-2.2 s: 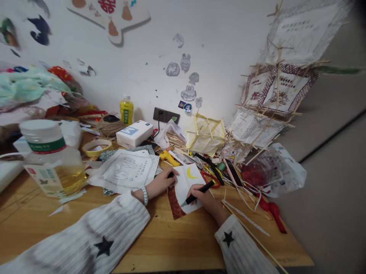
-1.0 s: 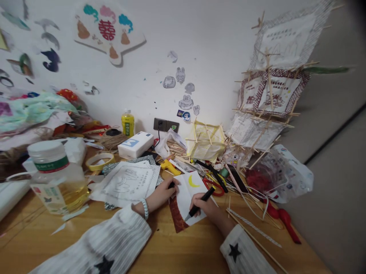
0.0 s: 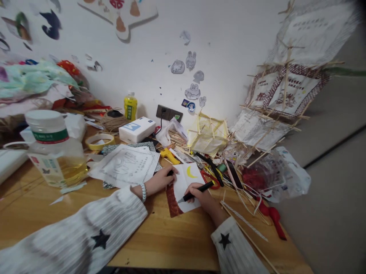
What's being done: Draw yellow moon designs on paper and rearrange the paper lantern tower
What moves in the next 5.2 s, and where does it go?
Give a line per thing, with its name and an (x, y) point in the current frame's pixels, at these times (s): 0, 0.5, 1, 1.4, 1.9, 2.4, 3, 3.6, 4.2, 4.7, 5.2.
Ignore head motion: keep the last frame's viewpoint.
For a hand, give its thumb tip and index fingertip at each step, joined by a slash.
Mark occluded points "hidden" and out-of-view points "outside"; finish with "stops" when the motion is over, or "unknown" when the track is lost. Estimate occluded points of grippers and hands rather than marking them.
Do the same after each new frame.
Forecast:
left hand: (174, 179)/(178, 174) (173, 179)/(178, 174) (174, 179)/(178, 175) (174, 179)/(179, 175) (175, 179)/(178, 175) (175, 179)/(178, 175) (166, 163)/(169, 160) (170, 166)/(168, 168) (174, 172)/(174, 169) (175, 194)/(180, 179) (173, 200)/(180, 181)
right hand: (190, 191)/(186, 196) (189, 190)/(187, 196) (191, 192)/(189, 198) (191, 192)/(188, 199) (189, 194)/(186, 200) (189, 194)/(187, 200) (206, 176)/(197, 182) (202, 180)/(204, 169) (208, 176)/(201, 171) (184, 192)/(183, 197) (185, 195)/(183, 199)

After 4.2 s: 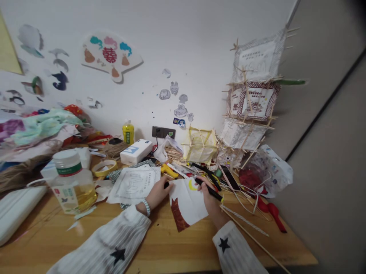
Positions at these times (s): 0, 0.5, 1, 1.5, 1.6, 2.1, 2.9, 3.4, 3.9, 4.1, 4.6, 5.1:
left hand: (172, 185)/(172, 182) (176, 205)/(179, 190) (175, 211)/(179, 192) (175, 211)/(179, 192) (175, 211)/(179, 192) (172, 204)/(179, 190) (169, 199)/(178, 189) stops
right hand: (201, 182)/(196, 179) (183, 201)/(183, 206) (184, 204)/(183, 208) (184, 203)/(183, 208) (183, 203)/(183, 208) (183, 204)/(182, 209) (183, 203)/(179, 202) (182, 203)/(179, 203) (184, 200)/(182, 202) (185, 201)/(183, 202) (185, 201)/(184, 204) (185, 201)/(185, 205)

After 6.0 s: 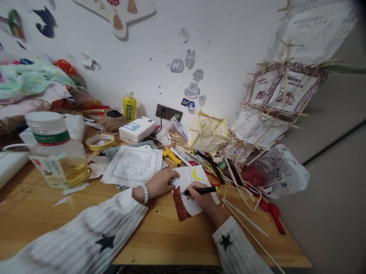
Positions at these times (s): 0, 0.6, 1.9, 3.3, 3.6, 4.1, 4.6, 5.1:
right hand: (189, 189)/(188, 193) (189, 188)/(188, 192) (188, 187)/(186, 190) (191, 192)/(191, 199) (191, 193)/(190, 200) (191, 193)/(190, 200) (190, 193)/(189, 200) (188, 195)/(187, 201)

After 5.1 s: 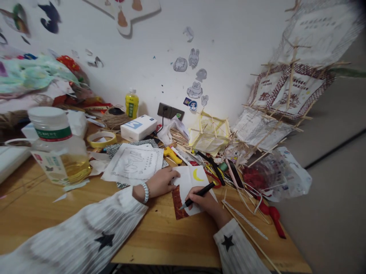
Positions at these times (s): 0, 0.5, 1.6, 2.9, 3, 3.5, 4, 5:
left hand: (174, 186)/(180, 177) (175, 186)/(180, 177) (175, 187)/(180, 177) (174, 181)/(180, 176) (173, 176)/(179, 174) (169, 165)/(172, 153) (171, 163)/(172, 150) (206, 197)/(208, 196)
right hand: (189, 194)/(187, 200) (187, 197)/(186, 202) (188, 195)/(186, 200) (193, 188)/(191, 195) (203, 177)/(196, 182) (202, 179)/(206, 166) (196, 185)/(199, 169) unknown

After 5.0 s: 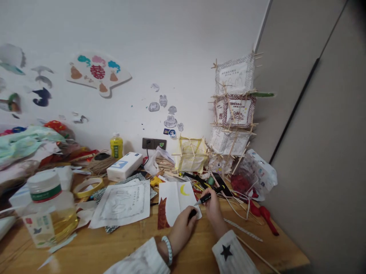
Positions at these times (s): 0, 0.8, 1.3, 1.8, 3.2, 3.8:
left hand: (196, 218)/(198, 216) (195, 207)/(195, 212) (195, 213)/(197, 212) (196, 213)/(198, 213) (126, 196)/(128, 194) (133, 191)/(137, 181)

